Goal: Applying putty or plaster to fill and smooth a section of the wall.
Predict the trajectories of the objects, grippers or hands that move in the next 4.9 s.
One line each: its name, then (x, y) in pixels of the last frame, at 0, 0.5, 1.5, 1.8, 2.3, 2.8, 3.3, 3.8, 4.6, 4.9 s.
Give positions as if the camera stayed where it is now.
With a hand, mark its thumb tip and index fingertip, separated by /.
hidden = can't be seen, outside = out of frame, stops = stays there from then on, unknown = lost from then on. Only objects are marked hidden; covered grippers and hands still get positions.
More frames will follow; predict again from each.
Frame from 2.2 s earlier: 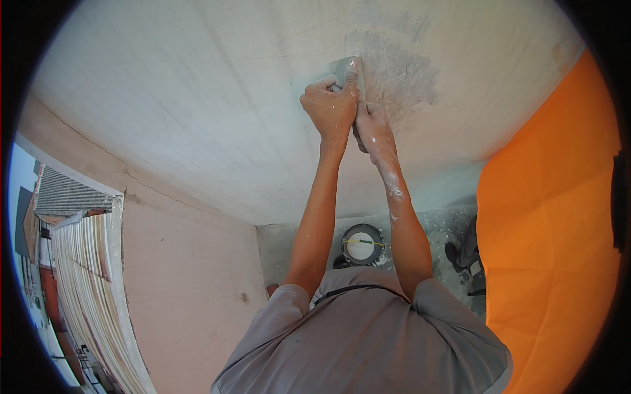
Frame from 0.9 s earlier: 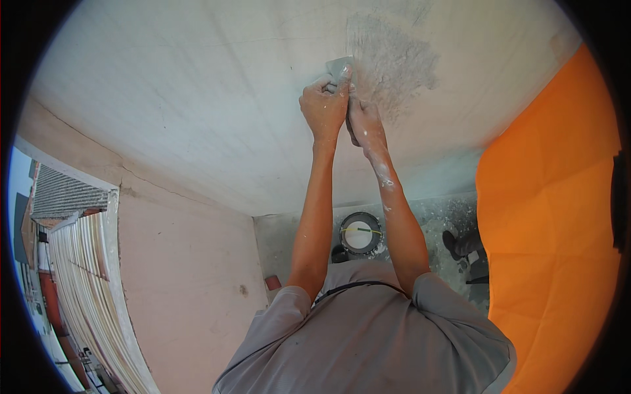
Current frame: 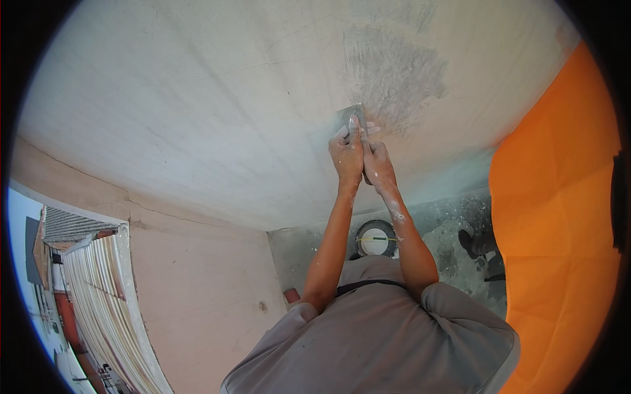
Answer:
metal putty knife with wooden handle: (361, 141) (360, 133) (356, 139) (357, 139) (357, 132) (353, 130) (361, 137) (357, 135) (351, 146) (346, 146)
left hand: (356, 118)/(370, 126) (354, 107)/(369, 120) (350, 110)/(365, 124) (354, 108)/(367, 123) (352, 104)/(365, 120) (350, 97)/(362, 116) (356, 106)/(369, 121) (346, 105)/(365, 117) (340, 115)/(356, 133) (342, 117)/(351, 139)
right hand: (361, 133)/(360, 159) (361, 125)/(359, 156) (357, 131)/(353, 161) (358, 129)/(353, 161) (359, 125)/(352, 150) (355, 122)/(350, 146) (362, 127)/(354, 142) (358, 122)/(357, 137) (351, 136)/(346, 159) (347, 140)/(340, 170)

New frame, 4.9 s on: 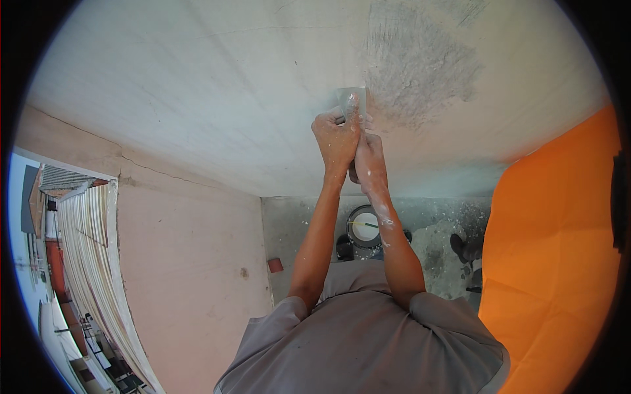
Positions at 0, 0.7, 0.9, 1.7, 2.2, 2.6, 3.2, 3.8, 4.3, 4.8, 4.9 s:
metal putty knife with wooden handle: (354, 132) (353, 142) (355, 137) (359, 139) (357, 141) (357, 148) (357, 144) (356, 148) (353, 143) (354, 148) (355, 150)
left hand: (356, 100)/(360, 126) (354, 111)/(357, 130) (357, 108)/(360, 128) (357, 111)/(364, 129) (354, 116)/(362, 132) (356, 120)/(363, 137) (354, 119)/(362, 138) (355, 123)/(362, 142) (354, 116)/(357, 137) (356, 122)/(359, 137) (355, 123)/(358, 139)
right hand: (357, 126)/(343, 156) (357, 127)/(342, 155) (360, 125)/(344, 152) (362, 125)/(353, 142) (361, 132)/(354, 153) (360, 135)/(352, 154) (359, 132)/(352, 149) (360, 137)/(349, 149) (358, 134)/(345, 156) (359, 137)/(348, 162) (360, 139)/(349, 166)

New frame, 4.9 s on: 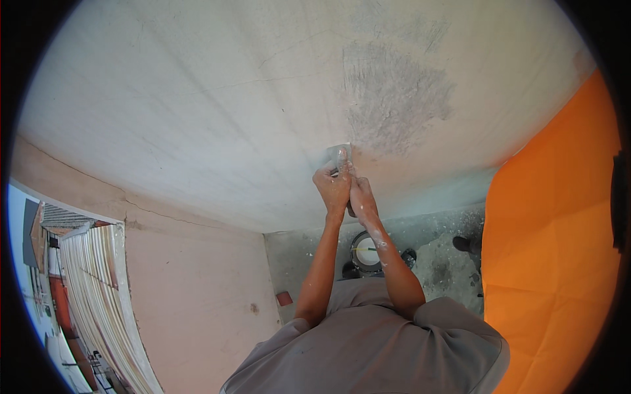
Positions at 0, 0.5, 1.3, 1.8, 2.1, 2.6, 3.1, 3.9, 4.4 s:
metal putty knife with wooden handle: (347, 178) (348, 179) (349, 172) (351, 159) (351, 169) (350, 167) (346, 155) (349, 163) (347, 143)
left hand: (343, 153)/(349, 167) (344, 152)/(347, 169) (344, 146)/(352, 164) (344, 131)/(355, 149) (346, 142)/(355, 161) (344, 142)/(350, 159) (340, 126)/(350, 145) (343, 132)/(352, 152) (341, 115)/(354, 135)
right hand: (350, 167)/(343, 194) (352, 166)/(342, 196) (352, 161)/(342, 185) (354, 147)/(347, 176) (353, 157)/(348, 188) (352, 155)/(347, 189) (349, 143)/(345, 176) (352, 149)/(346, 179) (349, 134)/(339, 149)

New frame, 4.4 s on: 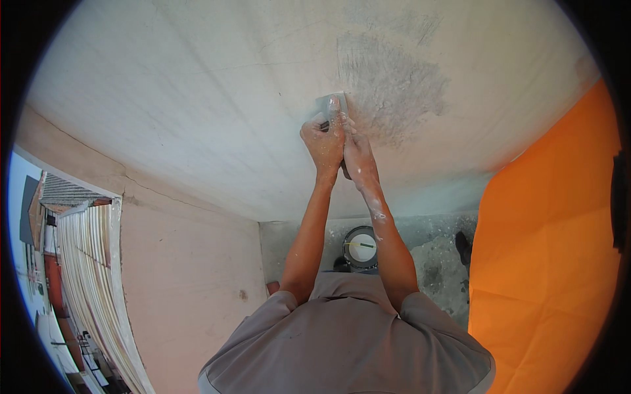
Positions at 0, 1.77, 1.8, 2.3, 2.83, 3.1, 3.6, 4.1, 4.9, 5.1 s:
metal putty knife with wooden handle: (341, 134) (348, 144) (347, 144) (346, 144) (346, 138) (345, 146) (348, 123) (348, 140) (345, 133) (348, 120)
left hand: (336, 107)/(348, 127) (346, 109)/(347, 134) (346, 108)/(347, 134) (343, 110)/(348, 131) (342, 99)/(345, 123) (341, 107)/(346, 129) (345, 98)/(354, 112) (343, 114)/(351, 127) (344, 102)/(352, 116) (347, 92)/(351, 108)
right hand: (343, 125)/(334, 140) (350, 134)/(345, 162) (349, 133)/(343, 161) (350, 130)/(340, 160) (351, 120)/(338, 150) (348, 131)/(342, 158) (355, 109)/(346, 146) (355, 124)/(347, 160) (355, 116)/(343, 149) (358, 106)/(344, 141)

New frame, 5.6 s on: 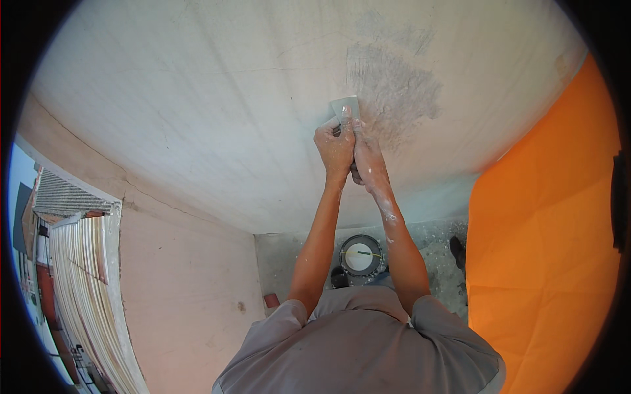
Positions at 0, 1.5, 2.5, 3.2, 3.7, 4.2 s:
metal putty knife with wooden handle: (352, 138) (362, 115) (362, 127) (350, 178) (359, 191) (376, 210)
left hand: (349, 108)/(357, 121) (359, 83)/(365, 98) (359, 94)/(359, 112) (344, 154)/(346, 170) (358, 176)/(356, 178) (312, 158)/(319, 160)
right hand: (359, 119)/(346, 149) (371, 96)/(367, 133) (369, 110)/(366, 143) (357, 167)/(356, 193) (373, 205)/(361, 216) (393, 218)/(380, 226)

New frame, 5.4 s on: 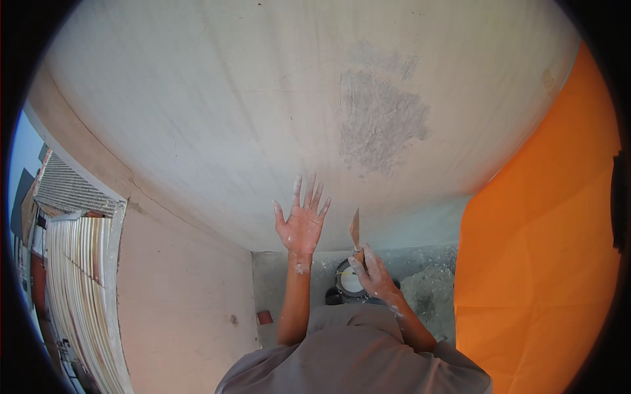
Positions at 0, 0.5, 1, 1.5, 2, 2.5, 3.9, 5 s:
metal putty knife with wooden handle: (357, 245) (381, 228) (362, 174) (346, 195) (349, 190) (340, 192) stops
left hand: (275, 199)/(297, 177) (305, 202)/(305, 201) (337, 168)/(350, 166) (339, 177)/(349, 179) (343, 173)/(351, 178) (339, 171)/(344, 173) (337, 172)/(345, 179) (341, 173)/(347, 179)
right hand: (354, 261)/(359, 247) (382, 240)/(385, 238) (360, 185)/(360, 187) (347, 200)/(345, 204) (349, 195)/(351, 198) (337, 193)/(334, 197) stops

